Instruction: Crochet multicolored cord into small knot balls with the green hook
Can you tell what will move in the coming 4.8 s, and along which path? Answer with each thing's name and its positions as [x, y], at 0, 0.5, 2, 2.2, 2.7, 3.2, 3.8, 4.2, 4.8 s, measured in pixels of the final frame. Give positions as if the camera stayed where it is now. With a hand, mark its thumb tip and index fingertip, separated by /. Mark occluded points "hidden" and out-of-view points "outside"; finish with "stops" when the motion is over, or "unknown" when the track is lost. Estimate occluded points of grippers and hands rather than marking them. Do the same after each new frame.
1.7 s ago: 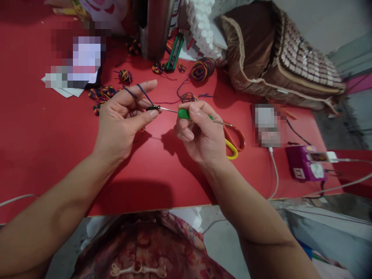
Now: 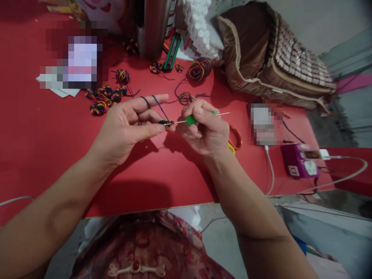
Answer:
green crochet hook: [198, 118] [202, 117] [187, 118] [179, 118] [157, 90] [164, 109] [187, 124] [189, 114] [207, 116]
multicolored cord knot being crocheted: [166, 123] [164, 120] [164, 118] [156, 114] [129, 92] [136, 105] [153, 111] [155, 117] [159, 128]
left hand: [167, 129]/[168, 99] [167, 124]/[168, 93] [176, 115]/[174, 100] [172, 107]/[165, 104] [132, 82]/[136, 76] [153, 90]/[151, 91] [173, 116]/[155, 104] [168, 129]/[167, 99] [166, 135]/[173, 120]
right hand: [192, 100]/[187, 116] [192, 99]/[189, 115] [180, 103]/[178, 112] [161, 118]/[166, 106] [140, 142]/[143, 147] [143, 152]/[143, 128] [159, 115]/[150, 99] [188, 90]/[171, 110] [200, 86]/[183, 120]

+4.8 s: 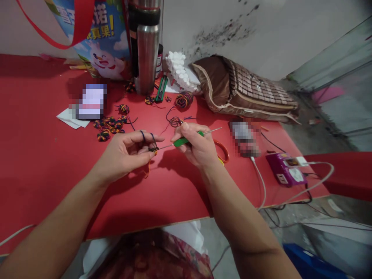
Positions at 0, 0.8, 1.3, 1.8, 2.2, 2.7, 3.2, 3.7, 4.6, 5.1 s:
green crochet hook: [188, 139] [187, 140] [187, 141] [182, 146] [184, 146] [184, 143] [183, 139] [178, 139] [181, 147] [182, 145]
multicolored cord knot being crocheted: [153, 150] [150, 148] [151, 148] [149, 148] [150, 148] [148, 145] [149, 138] [145, 140] [150, 150] [153, 144]
left hand: [159, 155]/[164, 143] [156, 151]/[158, 147] [154, 150]/[158, 144] [152, 149]/[156, 147] [152, 150]/[155, 148] [153, 150]/[156, 144] [155, 140]/[155, 140] [158, 146]/[154, 128] [162, 155]/[163, 140] [170, 154]/[162, 130]
right hand: [178, 120]/[172, 142] [175, 123]/[169, 139] [175, 124]/[168, 140] [167, 133]/[162, 146] [167, 133]/[163, 146] [172, 126]/[164, 142] [178, 123]/[165, 136] [165, 132]/[161, 133] [158, 148]/[159, 146] [155, 144]/[160, 140]

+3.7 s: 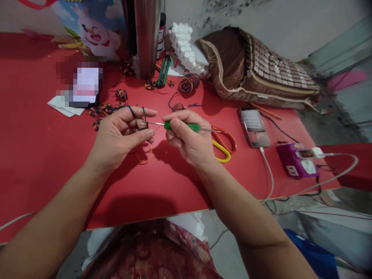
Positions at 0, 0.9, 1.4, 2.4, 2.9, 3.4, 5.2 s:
green crochet hook: [182, 126] [186, 135] [187, 133] [185, 129] [185, 126] [192, 126] [194, 129]
multicolored cord knot being crocheted: [144, 129] [151, 139] [154, 133] [154, 124] [154, 126] [155, 134] [151, 126]
left hand: [159, 135]/[155, 114] [164, 145]/[165, 128] [173, 144]/[164, 117] [163, 130]/[157, 109] [164, 130]/[160, 114] [164, 139]/[163, 115] [154, 128]/[162, 115]
right hand: [168, 118]/[162, 120] [160, 137]/[161, 135] [156, 132]/[161, 128] [162, 126]/[168, 123] [165, 123]/[170, 123] [176, 124]/[176, 132] [170, 122]/[167, 127]

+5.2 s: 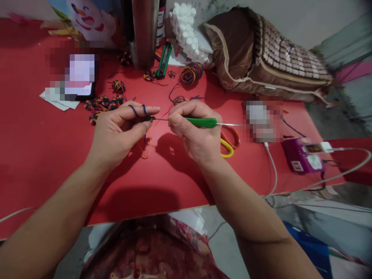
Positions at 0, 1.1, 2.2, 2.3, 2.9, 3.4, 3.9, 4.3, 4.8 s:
green crochet hook: [196, 122] [184, 133] [162, 142] [163, 144] [188, 127] [179, 139] [189, 128] [184, 125] [175, 121]
multicolored cord knot being crocheted: [149, 119] [147, 116] [144, 113] [143, 113] [144, 121] [145, 118] [144, 125] [149, 129] [145, 114]
left hand: [153, 121]/[161, 107] [156, 118]/[151, 100] [148, 113]/[146, 97] [147, 111]/[145, 93] [149, 121]/[160, 106] [149, 119]/[150, 100] [150, 125]/[160, 115] [159, 128]/[157, 107] [153, 117]/[145, 96]
right hand: [171, 115]/[167, 121] [158, 124]/[154, 127] [150, 133]/[139, 119] [149, 135]/[138, 123] [162, 123]/[160, 126] [160, 131]/[152, 131] [165, 123]/[163, 129] [170, 117]/[165, 124] [166, 106]/[159, 112]

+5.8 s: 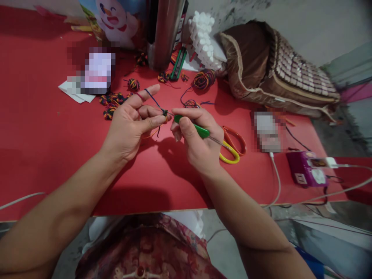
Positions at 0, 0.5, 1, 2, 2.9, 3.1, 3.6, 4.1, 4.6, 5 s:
green crochet hook: [192, 126] [195, 128] [189, 131] [193, 121] [193, 124] [189, 129] [194, 127] [205, 126] [212, 127] [199, 123]
multicolored cord knot being crocheted: [166, 115] [167, 120] [162, 120] [162, 113] [165, 112] [169, 114] [166, 116] [160, 115] [159, 121] [168, 123]
left hand: [175, 120]/[162, 90] [180, 119]/[166, 89] [176, 120]/[162, 91] [169, 113]/[159, 86] [172, 115]/[162, 79] [176, 117]/[164, 89] [173, 113]/[159, 88] [168, 119]/[160, 87] [163, 123]/[167, 95] [177, 124]/[171, 93]
right hand: [180, 115]/[172, 112] [183, 121]/[172, 116] [177, 126]/[168, 120] [187, 110]/[176, 111] [186, 113]/[177, 107] [179, 120]/[173, 110] [184, 123]/[174, 110] [192, 116]/[183, 112] [201, 115]/[191, 115] [196, 108]/[182, 113]

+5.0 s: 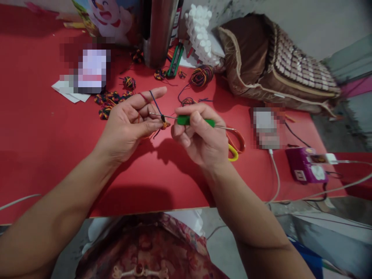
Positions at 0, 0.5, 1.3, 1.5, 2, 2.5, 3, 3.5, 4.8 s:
green crochet hook: [195, 122] [191, 118] [184, 127] [187, 122] [208, 123] [209, 123] [207, 124] [205, 124] [171, 145]
multicolored cord knot being crocheted: [164, 122] [164, 112] [167, 115] [165, 115] [169, 138] [168, 138] [166, 134] [163, 132] [158, 115]
left hand: [173, 122]/[167, 91] [169, 115]/[161, 87] [172, 121]/[164, 95] [171, 122]/[166, 96] [174, 143]/[185, 112] [170, 143]/[185, 121] [172, 137]/[179, 117] [167, 135]/[172, 123] [166, 117]/[159, 92]
right hand: [192, 106]/[179, 111] [188, 103]/[175, 104] [172, 121]/[166, 111] [182, 111]/[171, 109] [218, 85]/[190, 124] [211, 89]/[187, 126] [211, 90]/[185, 127] [206, 94]/[183, 125] [153, 136]/[150, 119]

